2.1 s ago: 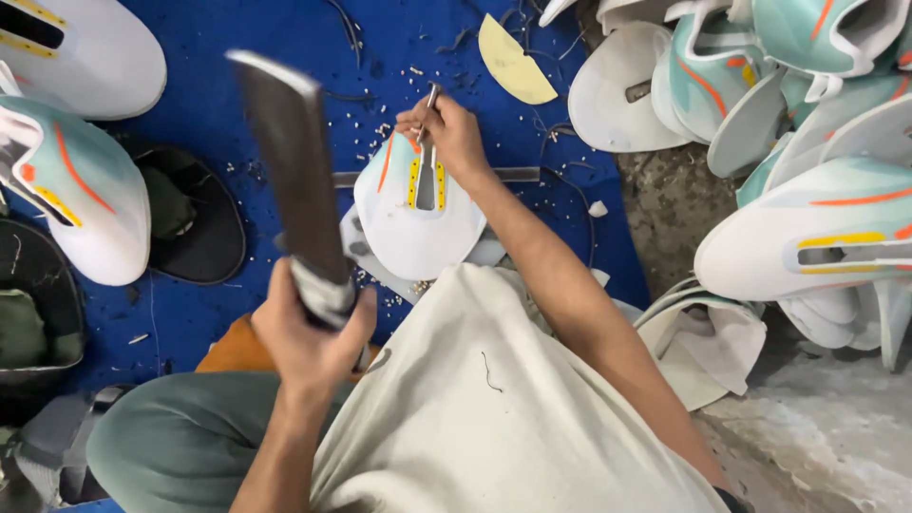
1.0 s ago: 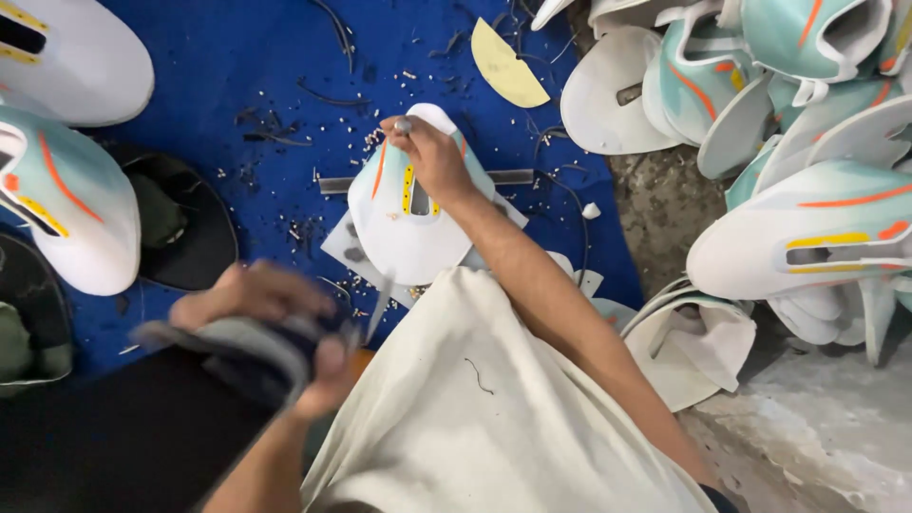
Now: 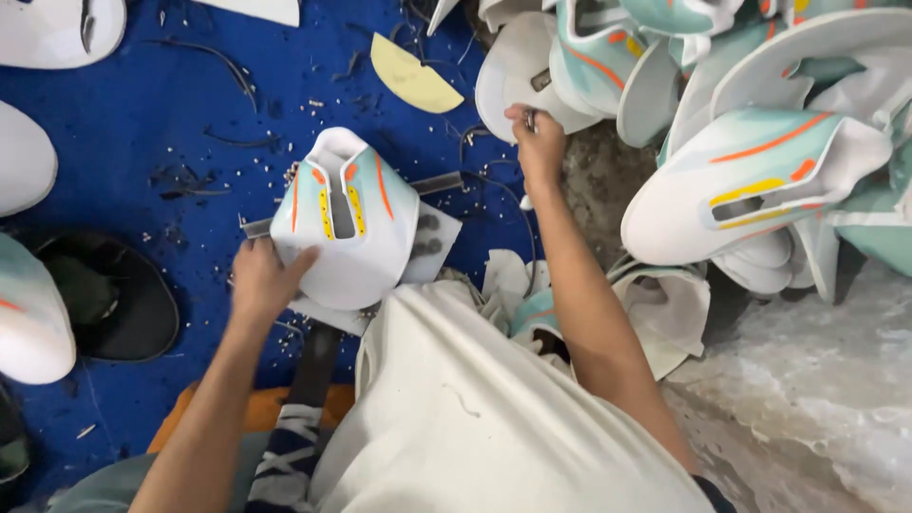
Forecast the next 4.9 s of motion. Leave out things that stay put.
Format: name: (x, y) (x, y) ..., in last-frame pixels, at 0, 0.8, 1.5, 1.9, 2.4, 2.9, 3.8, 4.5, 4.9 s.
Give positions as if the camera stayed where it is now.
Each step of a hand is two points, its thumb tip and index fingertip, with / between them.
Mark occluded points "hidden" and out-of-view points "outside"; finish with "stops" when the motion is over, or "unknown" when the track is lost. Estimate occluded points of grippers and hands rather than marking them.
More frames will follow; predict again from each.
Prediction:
flat metal bar with wrapped handle: (302, 406) (302, 406) (302, 406) (302, 406) (302, 406) (302, 406) (306, 422) (114, 453) (315, 307)
thin metal hole punch: (530, 120) (474, 124) (398, 130) (411, 165) (423, 198) (475, 219) (389, 209) (388, 226) (416, 172)
white and teal shoe upper: (527, 78) (427, 194) (320, 178) (334, 242) (344, 238) (368, 233) (380, 233) stops
left hand: (310, 256)/(270, 244) (381, 349)/(347, 261) (281, 226)/(298, 185) (343, 312)/(358, 280) (330, 275)/(306, 243) (328, 249)/(302, 219) (331, 446)/(297, 386) (316, 447)/(191, 373) (361, 348)/(332, 337)
right hand: (517, 123)/(511, 112) (424, 234)/(438, 215) (393, 159)/(362, 122) (419, 240)/(377, 213) (416, 202)/(411, 183) (471, 214)/(463, 197) (378, 218)/(375, 211) (380, 234)/(363, 220) (406, 173)/(401, 176)

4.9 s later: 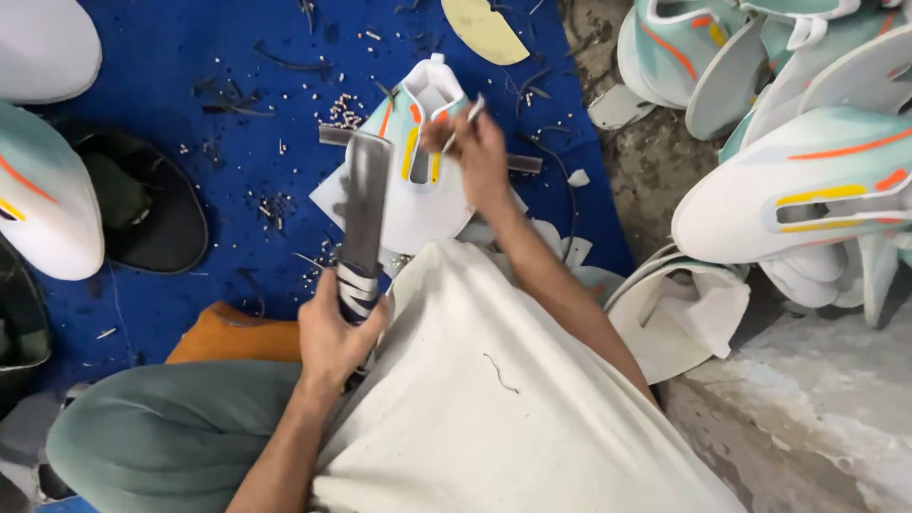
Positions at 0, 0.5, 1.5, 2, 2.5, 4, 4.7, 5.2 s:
flat metal bar with wrapped handle: (362, 235) (236, 411) (326, 198) (370, 191) (406, 182) (181, 456) (172, 421) (303, 190)
thin metal hole punch: (462, 125) (424, 163) (443, 116) (468, 90) hidden (405, 147) (412, 128) (414, 108)
left hand: (385, 295)/(358, 281) (380, 331)/(351, 308) (389, 281)/(348, 266) (392, 263)/(361, 250) (355, 254)/(349, 244) (325, 384)/(263, 354) (355, 329)/(281, 307) (371, 288)/(327, 271)
right hand: (452, 124)/(445, 128) (414, 170)/(413, 167) (446, 99)/(436, 107) (453, 90)/(444, 103) (426, 131)/(420, 115) (392, 154)/(387, 157) (397, 136)/(394, 138) (405, 106)/(397, 109)

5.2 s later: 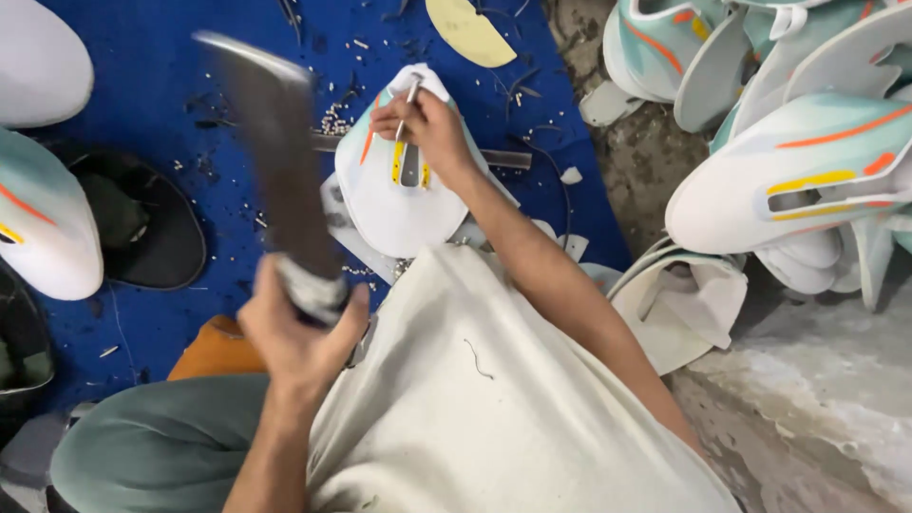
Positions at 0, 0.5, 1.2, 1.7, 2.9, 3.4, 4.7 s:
flat metal bar with wrapped handle: (289, 192) (340, 199) (245, 166) (363, 183) (316, 370) stops
thin metal hole punch: (408, 108) (419, 103) (412, 92) (424, 89) (545, 169) hidden hidden
white and teal shoe upper: (658, 50) (658, 50) (658, 50) (658, 50) (658, 50) (671, 6) (395, 143)
left hand: (363, 289)/(319, 273) (376, 277)/(340, 258) (355, 264)/(308, 240) (384, 250)/(351, 223) (355, 269)/(314, 237) (183, 88)/(174, 84) (356, 174)/(367, 144)
right hand: (399, 107)/(391, 110) (405, 109)/(398, 115) (409, 81)/(402, 88) (411, 84)/(404, 94) (561, 153)/(543, 152) (626, 29)/(668, 2) (473, 138)/(443, 109)

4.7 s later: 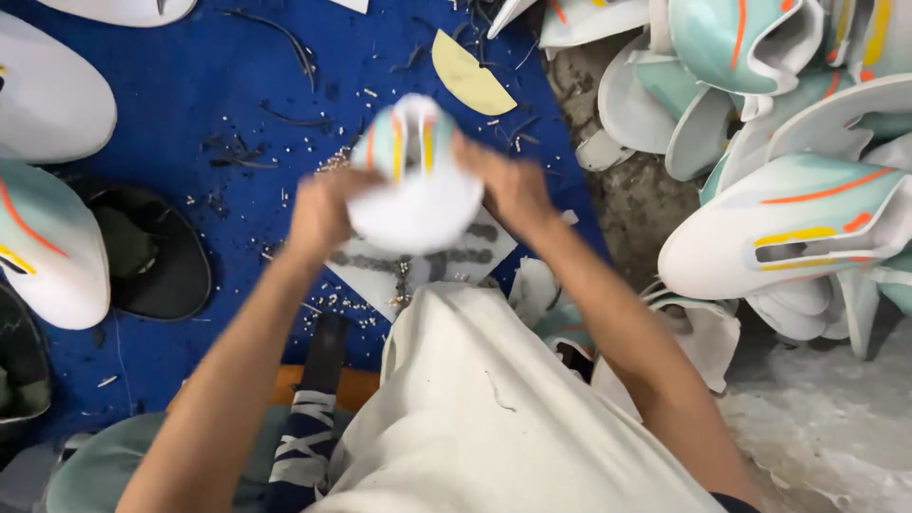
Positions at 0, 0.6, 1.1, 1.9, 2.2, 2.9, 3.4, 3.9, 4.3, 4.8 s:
flat metal bar with wrapped handle: (312, 406) (312, 406) (315, 404) (364, 274) (275, 309) (274, 333) (327, 235) (375, 235) (300, 336) (338, 232)
thin metal hole punch: hidden (477, 197) (429, 198) (453, 182) (433, 180) (435, 165) (439, 147) (450, 136) (439, 154) (450, 141)
white and teal shoe upper: (413, 178) (421, 221) stops
left hand: (370, 204)/(383, 177) (368, 354)/(366, 312) (331, 423)/(289, 360) (387, 342)/(358, 325) (368, 375)/(324, 354) (374, 345)/(323, 324) (382, 317)/(344, 296) (394, 305)/(361, 285) (397, 295)/(354, 261) (391, 305)/(351, 274)
right hand: (482, 173)/(455, 146) (460, 205)/(470, 204) (419, 201)/(420, 197) (442, 186)/(436, 191) (419, 187)/(420, 193) (422, 172)/(422, 173) (438, 136)/(433, 144) (441, 134)/(435, 147) (427, 159)/(421, 148) (442, 129)/(437, 138)

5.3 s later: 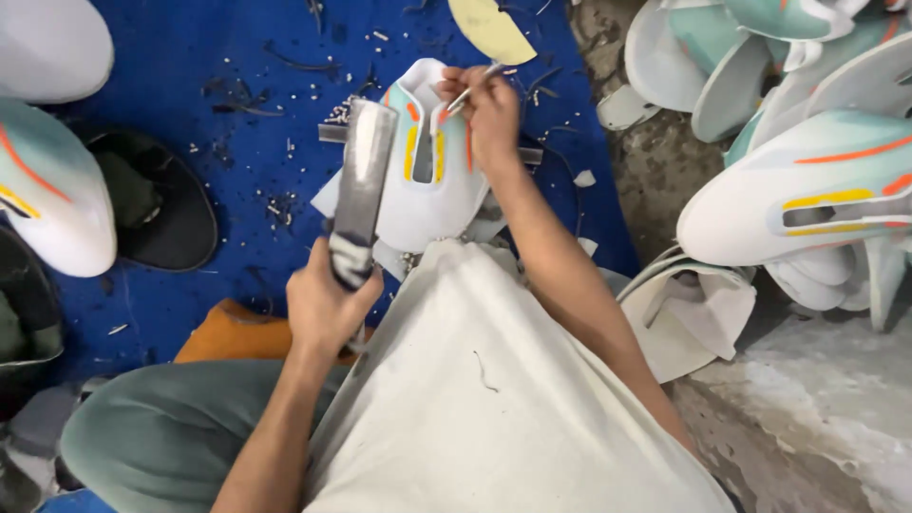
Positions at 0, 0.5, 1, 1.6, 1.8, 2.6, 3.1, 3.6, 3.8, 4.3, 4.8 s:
flat metal bar with wrapped handle: (359, 202) (302, 279) (176, 450) (170, 440) (372, 226) hidden (376, 213) (395, 195) hidden (374, 195) (330, 375)
thin metal hole punch: (472, 88) (408, 156) (401, 173) (412, 143) (413, 135) (418, 98) (429, 95) (425, 108) (437, 76) (432, 92) (548, 162)
left hand: (380, 272)/(346, 259) (359, 306)/(337, 302) (361, 321)/(319, 304) (360, 319)/(310, 303) (378, 279)/(349, 269) (370, 278)/(322, 259) (383, 265)/(345, 247) (390, 257)/(356, 238) (381, 263)/(338, 230) (381, 253)/(344, 236) (356, 244)/(312, 220)
right hand: (478, 73)/(463, 82) (392, 159)/(387, 163) (390, 181)/(380, 170) (398, 144)/(399, 149) (403, 159)/(399, 152) (409, 92)/(406, 99) (417, 94)/(410, 99) (416, 110)/(408, 99) (427, 64)/(419, 73) (430, 96)/(426, 86) (559, 151)/(545, 145)

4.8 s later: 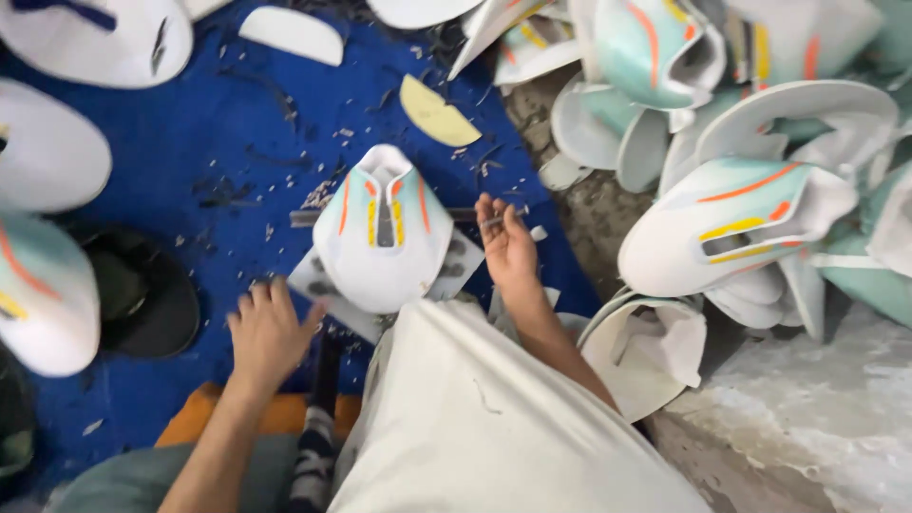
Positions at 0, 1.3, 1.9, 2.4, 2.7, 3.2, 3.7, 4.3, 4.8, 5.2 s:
flat metal bar with wrapped handle: (319, 420) (319, 420) (319, 420) (287, 412) (251, 463) (95, 489) (185, 350) (186, 300) (231, 303) (297, 285)
thin metal hole punch: (502, 218) hidden hidden (386, 211) (379, 222) (383, 250) (384, 212) (388, 191) (406, 170) hidden
white and teal shoe upper: (656, 50) (373, 197) (368, 235) (359, 250) stops
left hand: (331, 311)/(288, 293) (319, 210)/(318, 192) (358, 327)/(382, 291) (342, 453)/(311, 398) (315, 461)/(280, 399) (354, 372)/(319, 360) (308, 403)/(260, 381) (319, 355)/(277, 339) (349, 340)/(317, 326) (360, 326)/(326, 315)
right hand: (510, 208)/(496, 204) (429, 218)/(431, 194) (434, 298)/(409, 265) (378, 223)/(373, 207) (376, 227)/(372, 223) (377, 253)/(365, 238) (376, 215)/(373, 219) (384, 186)/(379, 191) (392, 170)/(388, 179) (377, 191)/(371, 185)

